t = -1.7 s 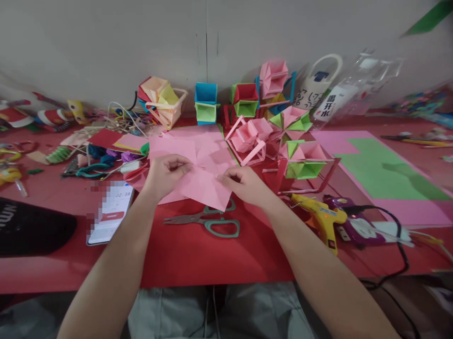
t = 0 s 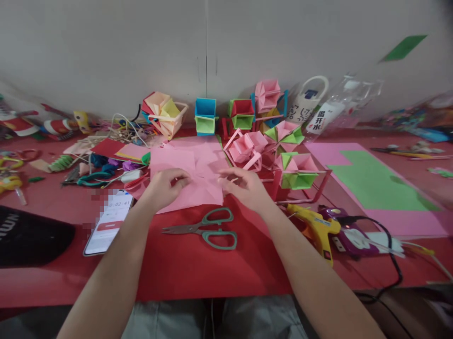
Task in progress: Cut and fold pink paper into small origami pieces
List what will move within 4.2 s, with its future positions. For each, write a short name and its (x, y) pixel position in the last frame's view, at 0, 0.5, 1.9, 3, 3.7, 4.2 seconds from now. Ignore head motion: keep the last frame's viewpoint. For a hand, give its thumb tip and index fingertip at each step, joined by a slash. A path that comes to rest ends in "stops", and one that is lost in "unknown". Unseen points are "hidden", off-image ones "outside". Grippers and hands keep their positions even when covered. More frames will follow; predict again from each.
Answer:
creased pink origami paper: (205, 189) (208, 194) (203, 176) (209, 198) stops
left hand: (189, 179)/(189, 181) (205, 187)/(209, 189) (183, 170)/(182, 158) (211, 188)/(195, 197) (207, 182)/(198, 187) (202, 183)/(206, 185)
right hand: (221, 180)/(219, 177) (212, 189)/(210, 193) (232, 172)/(228, 175) (221, 176)/(221, 186) (214, 184)/(214, 188) unknown

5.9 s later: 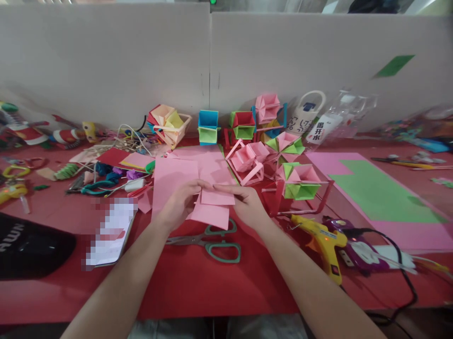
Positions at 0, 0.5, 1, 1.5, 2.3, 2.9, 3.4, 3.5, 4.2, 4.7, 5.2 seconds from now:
creased pink origami paper: (214, 204) (212, 201) (214, 201) (217, 201) (216, 201) (217, 197) (224, 202) (222, 204) (215, 209) (212, 208) (209, 204)
left hand: (203, 189)/(211, 190) (209, 188)/(205, 186) (213, 193)/(210, 179) (213, 196)/(215, 183) (210, 198)/(216, 185) (212, 190)/(213, 191) (213, 195)/(213, 188) (213, 197)/(213, 188) (208, 191)/(206, 194) (205, 186)/(207, 190) (210, 192)/(204, 184)
right hand: (223, 198)/(212, 189) (220, 208)/(207, 183) (215, 196)/(214, 181) (219, 191)/(218, 187) (221, 190)/(218, 189) (218, 193)/(218, 181) (227, 185)/(226, 196) (222, 188)/(221, 197) (224, 197)/(213, 187) (231, 203)/(209, 191) (228, 203)/(208, 194)

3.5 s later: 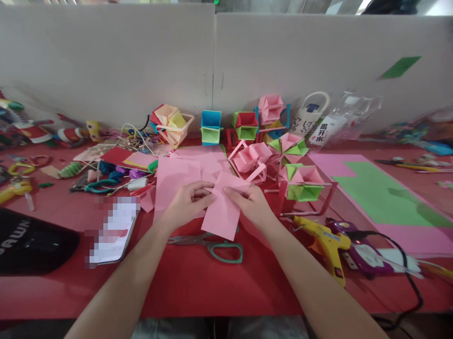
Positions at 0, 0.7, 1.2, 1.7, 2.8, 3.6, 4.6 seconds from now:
creased pink origami paper: (224, 204) (218, 209) (214, 208) (212, 204) (215, 203) (221, 196) (223, 208)
left hand: (216, 197)/(215, 188) (211, 191)/(209, 194) (208, 186)/(209, 190) (213, 192)/(207, 184) (216, 194)/(212, 187) (213, 196)/(211, 188) (218, 200)/(217, 197)
right hand: (225, 189)/(224, 197) (227, 197)/(216, 187) (233, 204)/(212, 191) (230, 203)/(211, 194) (218, 198)/(218, 185) (223, 192)/(224, 180) (219, 200)/(218, 191)

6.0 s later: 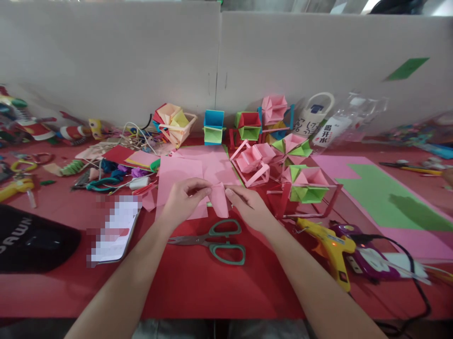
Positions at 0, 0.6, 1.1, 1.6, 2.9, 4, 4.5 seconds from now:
left hand: (211, 190)/(212, 189) (218, 195)/(221, 194) (217, 195)/(221, 196) (212, 194)/(218, 198) (209, 191)/(212, 190) (207, 192)/(213, 189) (212, 195)/(217, 192)
right hand: (227, 192)/(221, 195) (221, 198)/(234, 210) (222, 197)/(224, 208) (222, 199)/(218, 200) (226, 197)/(218, 192) (231, 193)/(222, 189) (223, 198)/(220, 195)

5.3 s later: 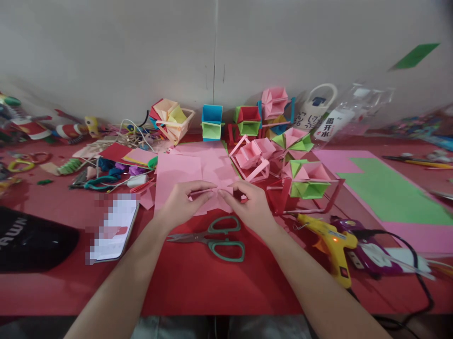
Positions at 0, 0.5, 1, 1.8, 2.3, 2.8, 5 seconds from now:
left hand: (216, 193)/(217, 189) (216, 193)/(216, 187) (217, 192)/(214, 186) (217, 192)/(214, 187) (215, 191)/(214, 187) (214, 191)/(213, 186) (213, 187)/(209, 181)
right hand: (222, 192)/(232, 202) (220, 193)/(229, 198) (219, 194)/(222, 184) (217, 197)/(214, 184) (216, 196)/(216, 181) (226, 185)/(229, 196) (219, 193)/(219, 193)

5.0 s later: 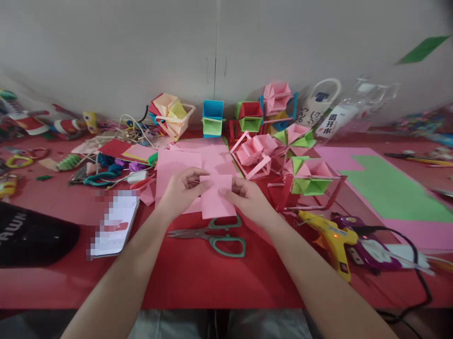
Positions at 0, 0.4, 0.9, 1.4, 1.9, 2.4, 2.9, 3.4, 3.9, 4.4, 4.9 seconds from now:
creased pink origami paper: (217, 196) (215, 190) (219, 190) (218, 196) (211, 199) (210, 201) (210, 202) (217, 191) (218, 186) stops
left hand: (215, 184)/(211, 178) (211, 182)/(201, 190) (220, 191)/(221, 186) (217, 188)/(220, 183) (213, 184)/(214, 190) (211, 185)/(212, 192) (210, 187)/(213, 193) (215, 185)/(215, 183) (212, 185)/(213, 181) (213, 184)/(213, 189) (211, 183)/(211, 185)
right hand: (221, 189)/(221, 189) (213, 215)/(212, 183) (222, 190)/(228, 189) (223, 188)/(226, 196) (219, 194)/(218, 197) (219, 197)/(218, 199) (218, 197)/(219, 202) (228, 189)/(221, 189) (234, 188)/(222, 185) (233, 184)/(226, 185) (232, 178)/(229, 186)

